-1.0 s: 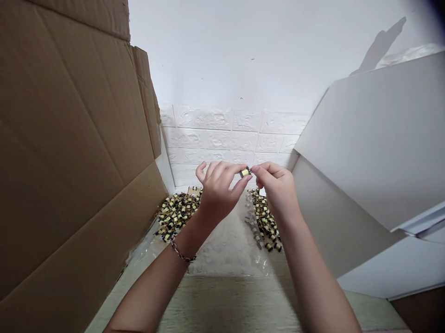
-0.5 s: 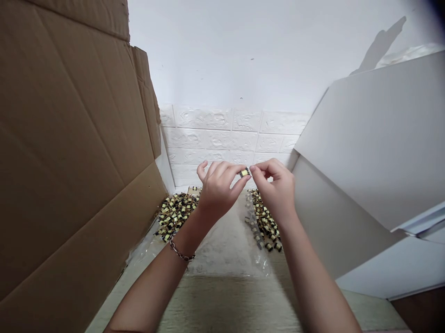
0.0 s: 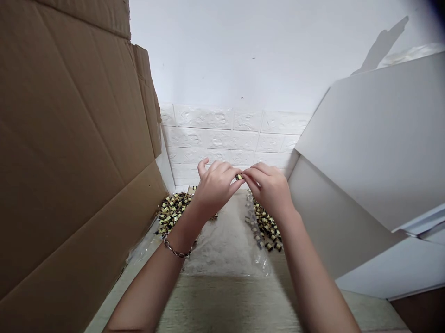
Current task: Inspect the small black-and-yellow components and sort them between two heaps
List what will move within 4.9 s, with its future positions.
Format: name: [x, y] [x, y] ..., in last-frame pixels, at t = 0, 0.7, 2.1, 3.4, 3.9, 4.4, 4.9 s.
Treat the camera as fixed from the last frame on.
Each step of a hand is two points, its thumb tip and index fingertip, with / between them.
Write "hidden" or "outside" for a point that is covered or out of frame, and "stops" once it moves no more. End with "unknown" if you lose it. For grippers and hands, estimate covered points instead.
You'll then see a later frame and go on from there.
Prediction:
small black-and-yellow component: [239, 177] [231, 173] [240, 172] [244, 171] [242, 170] stops
left hand: [244, 180]/[240, 177] [235, 175]/[233, 174] [240, 170]/[245, 176] [242, 175]/[243, 168] stops
right hand: [244, 176]/[242, 177] [237, 178]/[234, 179] [246, 173]/[242, 172] [249, 170]/[248, 186] [248, 173]/[246, 187] [245, 176]/[245, 188] [249, 179]/[252, 187]

